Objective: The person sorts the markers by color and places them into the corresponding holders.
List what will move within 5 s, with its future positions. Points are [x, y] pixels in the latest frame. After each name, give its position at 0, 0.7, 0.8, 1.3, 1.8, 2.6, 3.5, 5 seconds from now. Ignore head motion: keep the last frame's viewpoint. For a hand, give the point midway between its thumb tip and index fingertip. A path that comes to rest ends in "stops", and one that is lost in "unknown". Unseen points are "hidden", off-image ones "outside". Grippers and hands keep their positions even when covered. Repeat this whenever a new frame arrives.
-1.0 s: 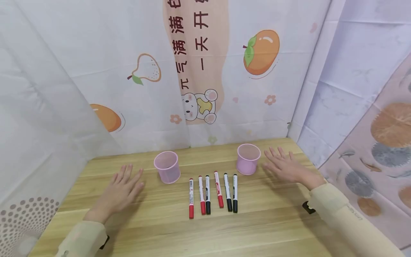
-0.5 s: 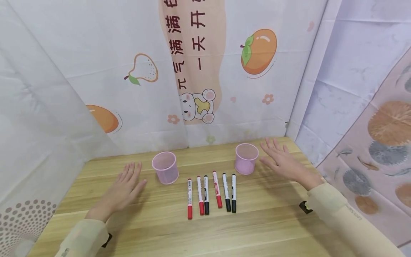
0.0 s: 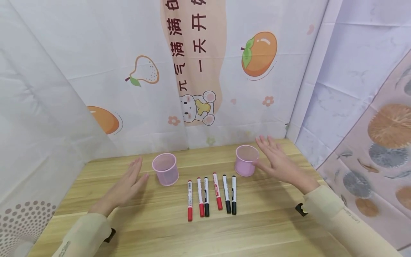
white marker with black cap: [234, 196] [234, 196] [234, 196] [234, 196] [234, 196] [236, 197] [242, 195] [233, 185]
left hand: [141, 168] [146, 162] [146, 162] [149, 163] [154, 165] [158, 164] [160, 164] [160, 168]
right hand: [255, 151] [242, 162] [240, 166] [231, 180] [230, 188] [230, 191] [234, 189] [221, 175]

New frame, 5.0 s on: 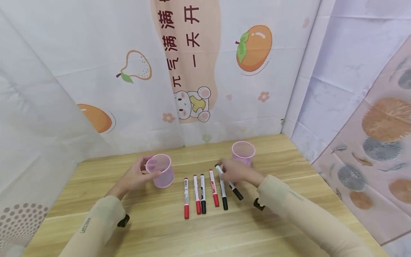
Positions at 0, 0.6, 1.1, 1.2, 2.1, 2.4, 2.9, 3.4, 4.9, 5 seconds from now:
white marker with black cap: [229, 182] [207, 171] [199, 167] [196, 166] [161, 151] [158, 152] [152, 156] [151, 161] [155, 165] [155, 165]
right hand: [217, 173] [195, 160] [187, 155] [185, 153] [158, 139] [155, 141] [145, 146] [144, 149] [148, 152] [148, 152]

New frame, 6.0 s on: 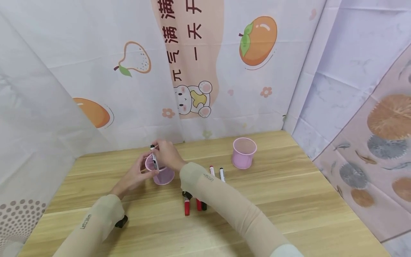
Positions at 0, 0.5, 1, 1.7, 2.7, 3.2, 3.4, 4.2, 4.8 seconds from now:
white marker with black cap: [222, 176] [222, 176] [222, 176] [222, 176] [224, 189] [228, 186] [227, 186] [225, 184] [212, 179]
right hand: [149, 149] [151, 149] [155, 146] [189, 149] [218, 178] [219, 179] [219, 179] [216, 172] [202, 164]

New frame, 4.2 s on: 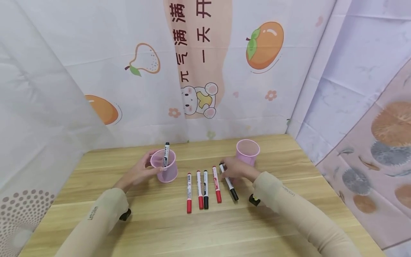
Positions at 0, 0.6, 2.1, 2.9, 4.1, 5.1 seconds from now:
white marker with black cap: [229, 182] [217, 176] [178, 162] [168, 149] [163, 146] [168, 152]
right hand: [219, 172] [206, 163] [168, 147] [163, 133] [159, 130] [163, 137]

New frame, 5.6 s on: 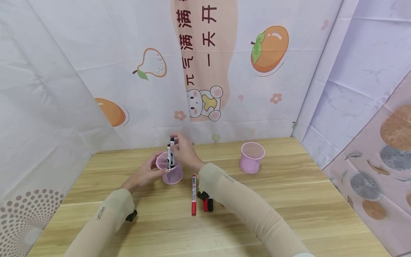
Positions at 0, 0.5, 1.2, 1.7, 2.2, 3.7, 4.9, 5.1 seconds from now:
right hand: [167, 142] [165, 146] [165, 150] [165, 151] [165, 151] [165, 149] [207, 160] [206, 168]

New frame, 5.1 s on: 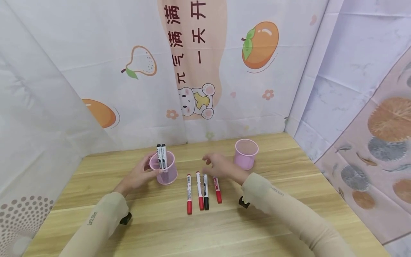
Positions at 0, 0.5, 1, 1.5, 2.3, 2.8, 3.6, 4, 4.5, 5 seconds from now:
white marker with black cap: [206, 191] [206, 190] [212, 189] [212, 191] [216, 189] [214, 186] [195, 182] [192, 176] [178, 168] [169, 155]
right hand: [200, 167] [201, 180] [203, 180] [203, 181] [205, 180] [200, 176] [181, 165] [177, 161] [166, 150] [162, 139]

